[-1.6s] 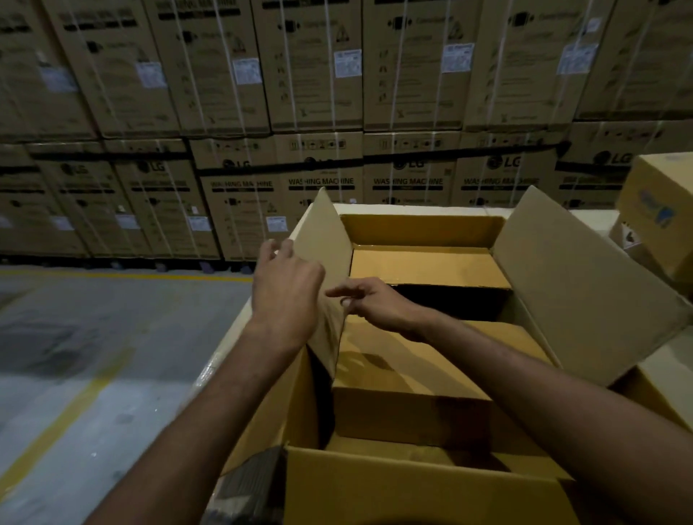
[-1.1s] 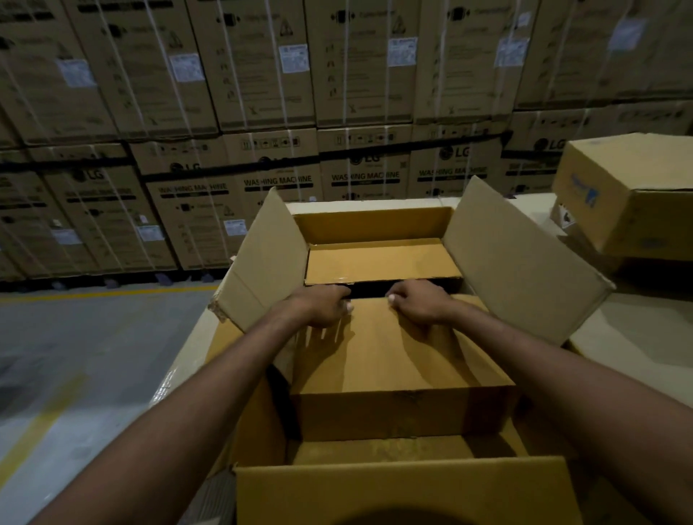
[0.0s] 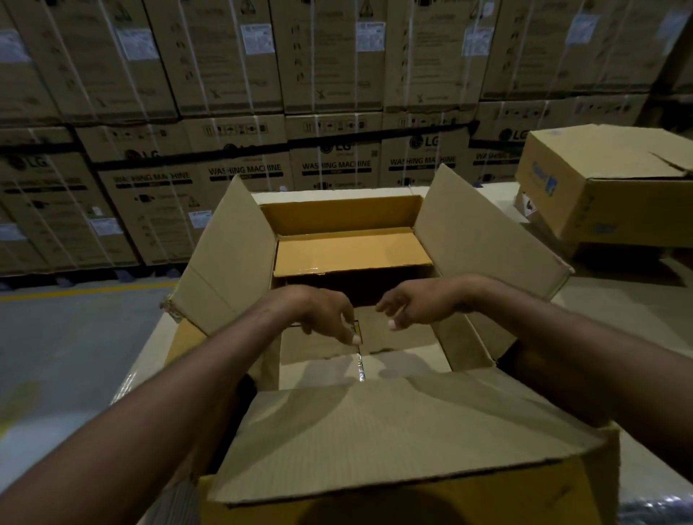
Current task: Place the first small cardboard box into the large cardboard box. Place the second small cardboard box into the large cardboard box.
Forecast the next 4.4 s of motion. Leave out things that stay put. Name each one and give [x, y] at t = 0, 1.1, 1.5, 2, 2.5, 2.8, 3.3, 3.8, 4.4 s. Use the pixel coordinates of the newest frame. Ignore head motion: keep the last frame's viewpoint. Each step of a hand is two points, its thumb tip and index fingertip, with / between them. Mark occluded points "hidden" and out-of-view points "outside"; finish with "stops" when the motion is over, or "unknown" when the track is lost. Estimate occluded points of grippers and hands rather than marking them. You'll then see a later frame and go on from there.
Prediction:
small cardboard box with pale inner flaps: [366, 346] [357, 289] [361, 348] stops
yellow-brown cardboard box with blue logo: [612, 184] [612, 184] [612, 184] [612, 184] [612, 184] [612, 184] [612, 184] [561, 206] [559, 202]
left hand: [357, 341]/[353, 322] [316, 226]/[315, 188] [324, 236]/[322, 196] [384, 240]/[378, 236] [564, 217]/[554, 215] [684, 193]/[676, 186] [668, 190]/[652, 181] [627, 160]/[590, 150] [641, 150]/[586, 162]
right hand: [391, 326]/[376, 308] [390, 225]/[378, 183] [393, 231]/[387, 206] [437, 242]/[425, 225] [574, 232]/[562, 219] [633, 235]/[623, 227] outside outside outside

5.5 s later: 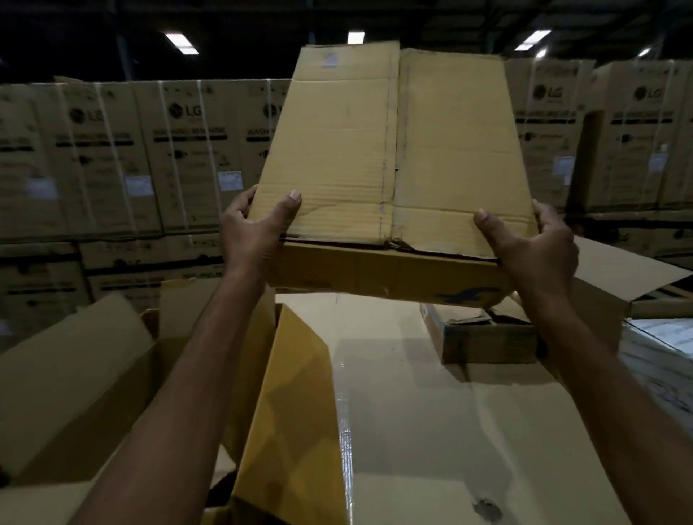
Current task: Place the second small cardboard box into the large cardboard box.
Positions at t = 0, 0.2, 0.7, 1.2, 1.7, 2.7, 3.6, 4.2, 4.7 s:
yellow-brown cardboard box with blue logo: [395, 184] [344, 187] [204, 211] [218, 301] [223, 295] [221, 286] [230, 294] [218, 270] [182, 273]
left hand: [291, 191]/[257, 184] [205, 184]/[167, 174] outside outside outside [139, 329]/[138, 280] [68, 288]/[26, 301] [27, 252]/[6, 249] outside
right hand: [482, 204]/[521, 192] [429, 190]/[470, 177] [183, 236]/[248, 219] [132, 297]/[188, 303] [157, 278]/[210, 269] [173, 289]/[193, 264] [199, 291]/[228, 285] [182, 276]/[202, 274] [165, 293]/[176, 305]

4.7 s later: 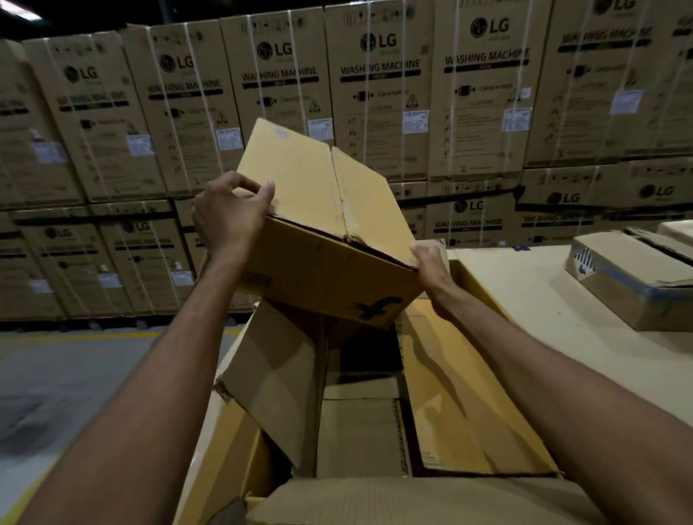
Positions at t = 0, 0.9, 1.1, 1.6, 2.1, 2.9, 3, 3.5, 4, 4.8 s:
small cardboard box with pale inner flaps: [379, 417] [383, 419] [388, 414] [425, 392] stops
yellow-brown cardboard box with blue logo: [330, 227] [330, 237] [335, 238] [333, 243] [362, 240] [429, 329] [431, 333] [430, 330] [422, 333] [458, 175]
left hand: [270, 180]/[258, 184] [243, 203]/[239, 198] [250, 207]/[245, 201] [272, 221]/[239, 194] [310, 219]/[297, 223] [340, 356]/[320, 333] [344, 361]/[322, 330] [345, 351]/[324, 320] [351, 341]/[321, 309] [440, 190]/[398, 160]
right hand: [408, 246]/[407, 260] [429, 362]/[430, 361] [450, 325]/[451, 323] [447, 238]/[441, 267] [469, 233]/[462, 238] [528, 355]/[554, 349] [525, 367]/[547, 357] [530, 357]/[560, 348] [501, 346]/[550, 362] outside

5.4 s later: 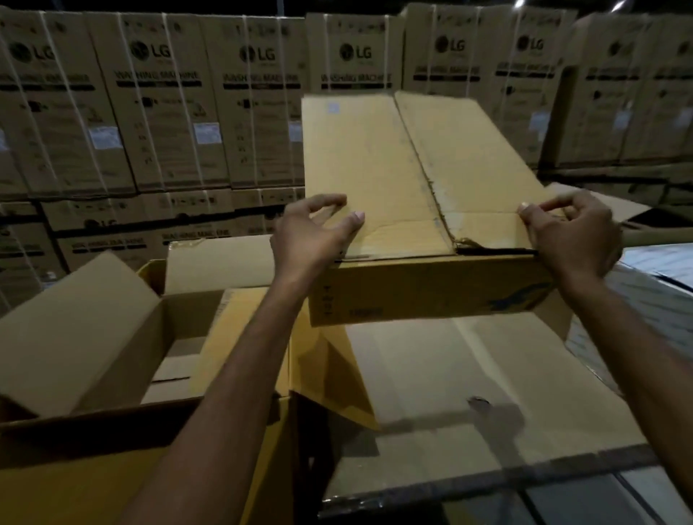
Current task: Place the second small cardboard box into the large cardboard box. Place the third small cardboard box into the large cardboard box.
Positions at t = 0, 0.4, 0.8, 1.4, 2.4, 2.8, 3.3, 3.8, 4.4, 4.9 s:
small cardboard box with pale inner flaps: [179, 346] [179, 346] [179, 346] [179, 346] [168, 355] [171, 355] [158, 271] [222, 192] [288, 233] [337, 214]
yellow-brown cardboard box with blue logo: [424, 211] [445, 317] [446, 370] [449, 357] stops
left hand: [364, 206]/[346, 192] [404, 310]/[388, 299] [405, 379]/[392, 364] [278, 277]/[281, 272] [53, 331]/[29, 310] [46, 304]/[45, 294] [11, 205]/[15, 198] [111, 100]/[95, 75] [220, 180]/[223, 175] [260, 139]/[260, 135]
right hand: [526, 202]/[542, 207] [534, 300]/[548, 309] [509, 363]/[527, 359] [296, 320]/[300, 313] [185, 354]/[193, 332] [242, 292]/[251, 292] [259, 205]/[264, 202] [337, 163]/[347, 153] [382, 191]/[385, 190] [425, 178]/[428, 168]

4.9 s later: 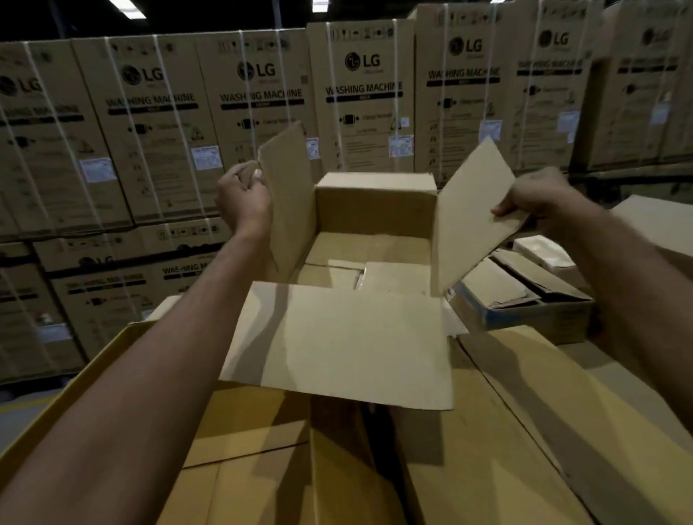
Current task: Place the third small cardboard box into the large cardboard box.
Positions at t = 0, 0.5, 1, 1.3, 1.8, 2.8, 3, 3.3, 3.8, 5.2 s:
small cardboard box with pale inner flaps: [366, 265] [405, 277] [412, 304] [408, 304] [400, 308] stops
yellow-brown cardboard box with blue logo: [525, 444] [525, 444] [525, 444] [525, 444] [525, 444] [544, 496] outside [640, 458] [490, 310] [230, 446]
left hand: [255, 170]/[254, 164] [315, 237]/[312, 231] [312, 292]/[301, 284] [333, 292]/[327, 274] [412, 334]/[408, 330] outside outside outside/[562, 503] outside/[333, 383] [32, 485]/[32, 461]
right hand: [495, 211]/[497, 195] [476, 223]/[477, 216] [464, 258]/[467, 258] [460, 268]/[471, 263] [510, 342]/[510, 346] outside outside outside outside [214, 461]/[246, 458]

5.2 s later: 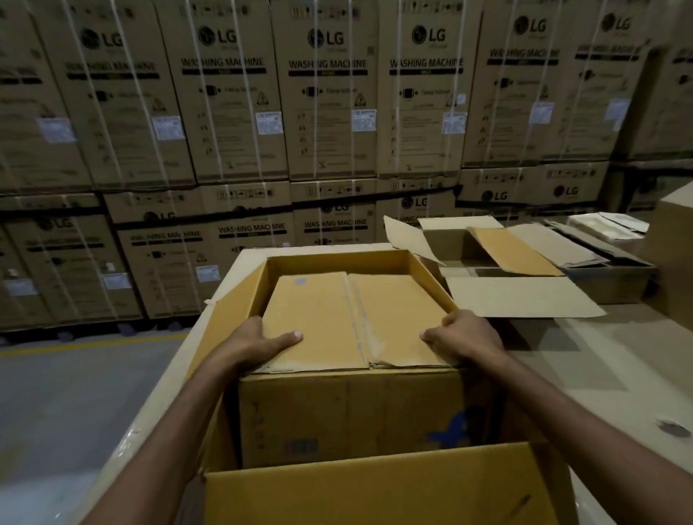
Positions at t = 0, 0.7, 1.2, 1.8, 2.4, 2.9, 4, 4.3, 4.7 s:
yellow-brown cardboard box with blue logo: [360, 357] [361, 364] [358, 363] [350, 358] [368, 360] [373, 349] [365, 352] [355, 376] [356, 373]
left hand: [304, 339]/[279, 331] [353, 373]/[350, 350] [326, 307]/[319, 306] [189, 310]/[200, 300] [369, 349]/[385, 328] [414, 326]/[437, 289] [304, 311]/[310, 320] [290, 440]/[320, 418] [313, 390]/[307, 360]
right hand: [420, 336]/[441, 337] [376, 378]/[369, 365] [336, 330]/[333, 327] [254, 387]/[226, 365] [385, 335]/[380, 322] [459, 311]/[452, 295] [428, 307]/[429, 315] unknown

